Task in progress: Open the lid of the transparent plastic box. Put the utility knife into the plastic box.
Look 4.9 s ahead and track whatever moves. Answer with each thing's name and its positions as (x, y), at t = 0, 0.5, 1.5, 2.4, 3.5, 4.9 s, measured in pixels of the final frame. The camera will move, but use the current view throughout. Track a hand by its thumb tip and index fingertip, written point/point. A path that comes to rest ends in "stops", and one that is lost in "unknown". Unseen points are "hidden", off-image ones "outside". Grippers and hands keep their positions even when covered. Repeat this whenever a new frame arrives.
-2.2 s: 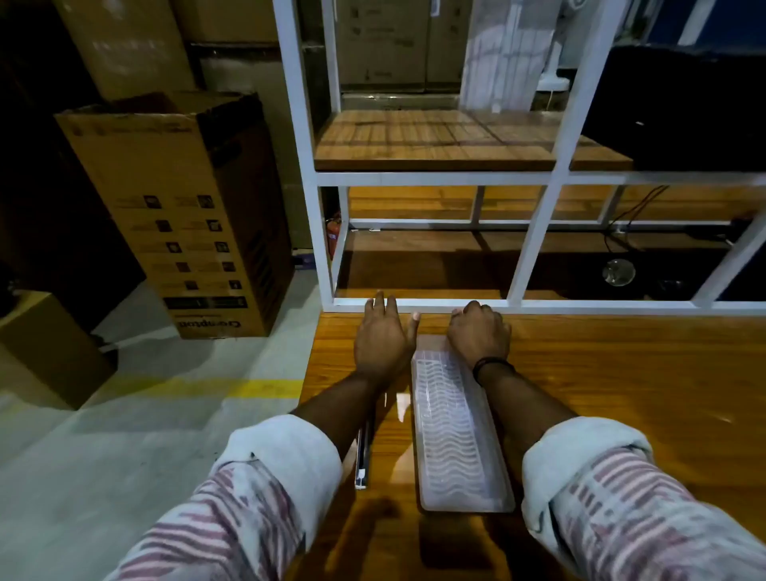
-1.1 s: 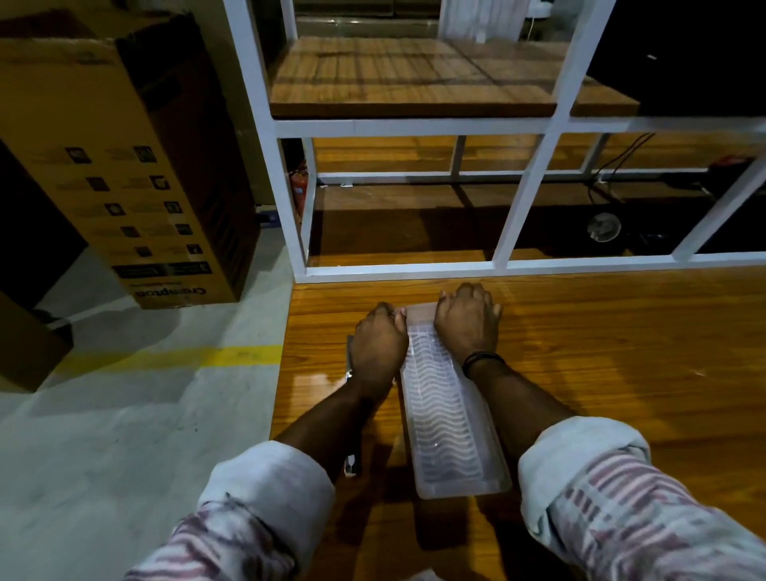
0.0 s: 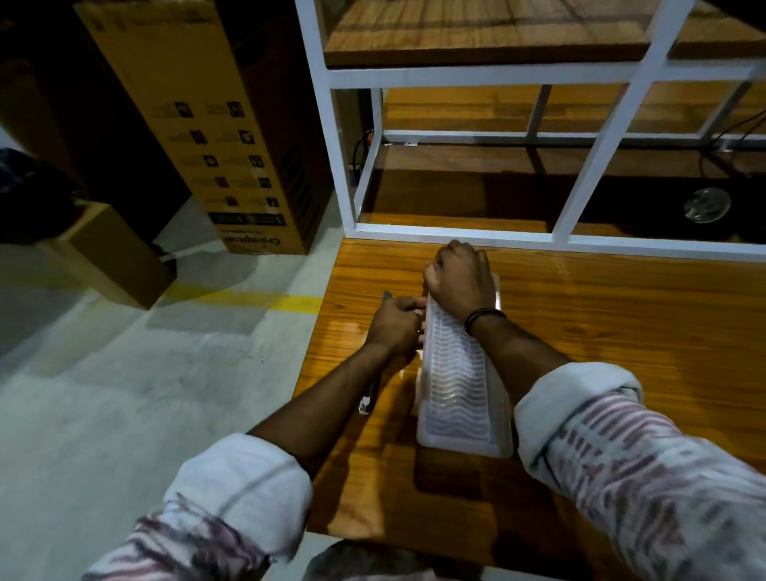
transparent plastic box with white wavy insert: (462, 374) (462, 374) (447, 340) (448, 348) (446, 350) (438, 351)
transparent plastic lid: (464, 364) (465, 365) (450, 335) (503, 332) (527, 356) (512, 356)
silver and black utility knife: (375, 365) (375, 365) (375, 365) (375, 365) (375, 365) (368, 351)
left hand: (417, 323)/(434, 315) (418, 313)/(435, 318) (404, 338)/(425, 329) (418, 351)/(426, 333) (410, 352)/(410, 337) (381, 355)/(370, 361)
right hand: (434, 265)/(441, 269) (423, 290)/(435, 280) (391, 419)/(433, 339) (507, 342)/(528, 292) (525, 353)/(540, 335) (412, 335)/(403, 324)

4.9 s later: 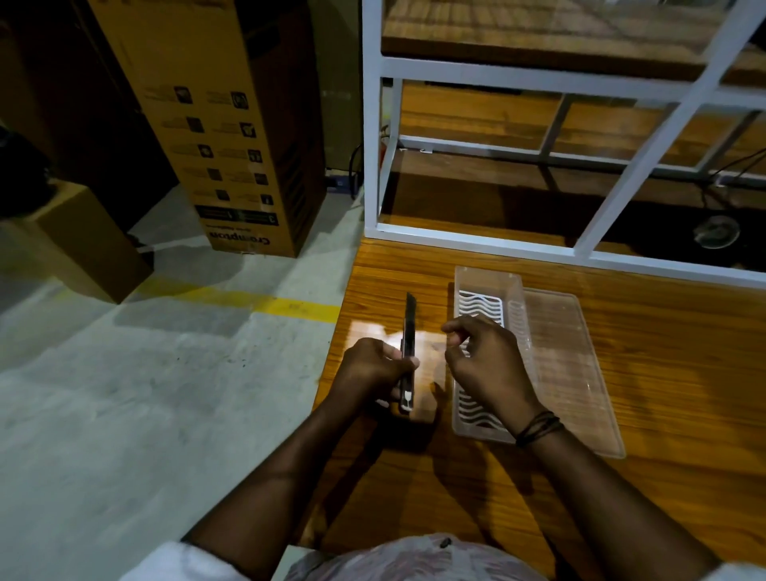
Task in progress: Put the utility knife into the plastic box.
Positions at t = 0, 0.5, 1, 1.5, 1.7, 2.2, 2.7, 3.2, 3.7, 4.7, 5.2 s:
silver and black utility knife: (408, 353) (439, 311) (446, 303) (446, 302) (446, 304) (445, 306) (448, 306) (452, 304) (462, 311) (484, 343) (482, 347)
left hand: (415, 359)/(402, 366) (443, 325)/(431, 325) (455, 390)/(437, 287) (456, 384)/(440, 282) (456, 384)/(439, 281) (454, 379)/(439, 276) (457, 375)/(439, 276) (462, 370)/(446, 276) (468, 380)/(455, 283) (462, 391)/(463, 319) (462, 393)/(462, 320)
right hand: (455, 339)/(444, 327) (449, 279)/(437, 291) (452, 281)/(446, 280) (451, 289)/(453, 270) (450, 293)/(454, 271) (447, 305)/(451, 271) (449, 317)/(458, 270) (453, 325)/(464, 274) (461, 336)/(471, 283) (480, 367)/(468, 335) (477, 371)/(473, 348)

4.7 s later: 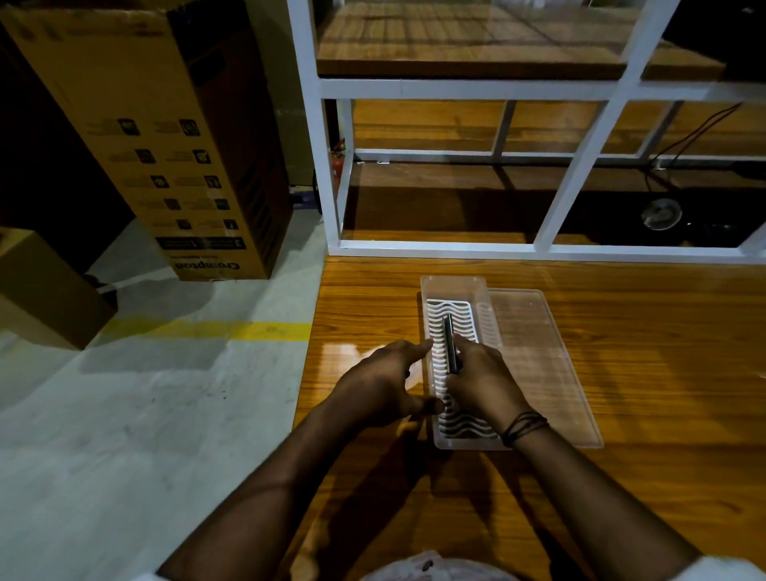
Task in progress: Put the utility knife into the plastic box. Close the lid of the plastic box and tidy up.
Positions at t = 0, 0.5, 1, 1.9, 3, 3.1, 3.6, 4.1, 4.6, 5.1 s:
transparent plastic box with white wavy insert: (463, 361) (463, 361) (463, 361) (463, 361) (467, 363) (466, 363) (455, 362) (453, 363) stops
transparent plastic lid: (535, 364) (535, 364) (535, 364) (535, 364) (535, 361) (536, 357) (521, 335) (448, 342) (449, 362) (452, 360)
left hand: (438, 404)/(432, 330) (438, 405)/(431, 331) (440, 404)/(432, 329) (439, 402)/(431, 331) (439, 406)/(435, 335) (437, 408)/(432, 334) (425, 405)/(417, 331) (422, 403)/(412, 331) (405, 390)/(421, 349) (403, 288)/(396, 281)
right hand: (454, 375)/(440, 344) (453, 379)/(446, 356) (452, 380)/(450, 361) (461, 396)/(454, 389) (520, 389)/(571, 364) (520, 387)/(564, 357) (523, 339)/(502, 311) (413, 362)/(446, 311) (422, 366)/(457, 325) (471, 274)/(478, 270)

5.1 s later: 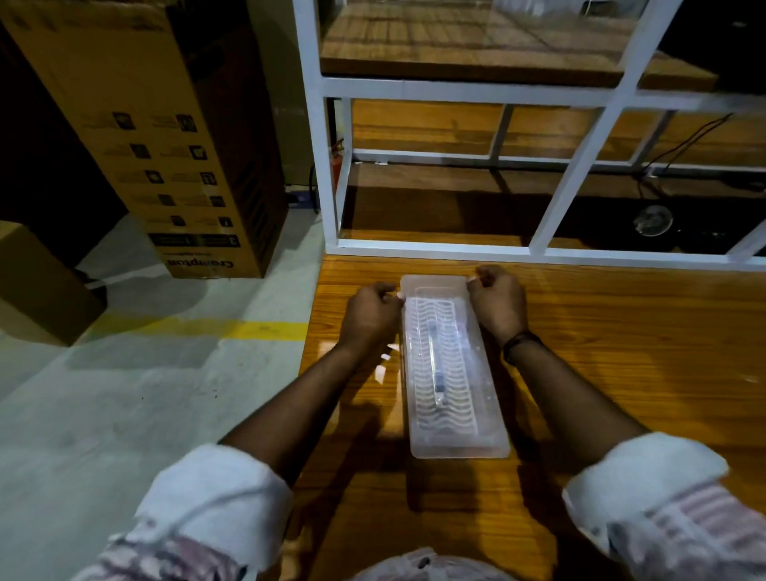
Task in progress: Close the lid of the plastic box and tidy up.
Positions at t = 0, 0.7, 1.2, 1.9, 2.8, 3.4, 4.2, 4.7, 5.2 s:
transparent plastic box with white wavy insert: (446, 367) (447, 359) (447, 361) (446, 359) (444, 359) (440, 354) (433, 351) stops
transparent plastic lid: (449, 359) (449, 353) (450, 354) (448, 351) (445, 352) (442, 349) (435, 345) stops
left hand: (401, 287)/(394, 280) (404, 272)/(401, 273) (406, 273)/(405, 282) (411, 272)/(408, 282) (406, 331)/(408, 337) (413, 405)/(404, 418) (410, 411)/(396, 396) (413, 416)/(401, 320) (411, 419)/(403, 313)
right hand: (468, 275)/(475, 271) (462, 266)/(461, 277) (457, 264)/(461, 276) (457, 266)/(459, 283) (472, 329)/(469, 333) (481, 395)/(478, 401) (473, 418)/(474, 396) (462, 414)/(454, 331) (464, 407)/(453, 326)

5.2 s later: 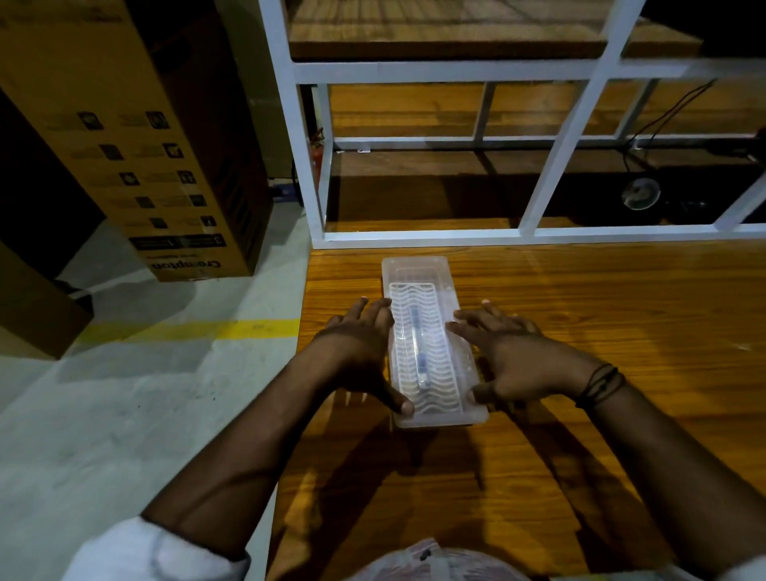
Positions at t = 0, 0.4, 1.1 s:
left hand: (410, 413)/(396, 305) (403, 406)/(396, 287) (395, 398)/(397, 290)
right hand: (462, 397)/(447, 316) (465, 396)/(447, 295) (467, 396)/(446, 294)

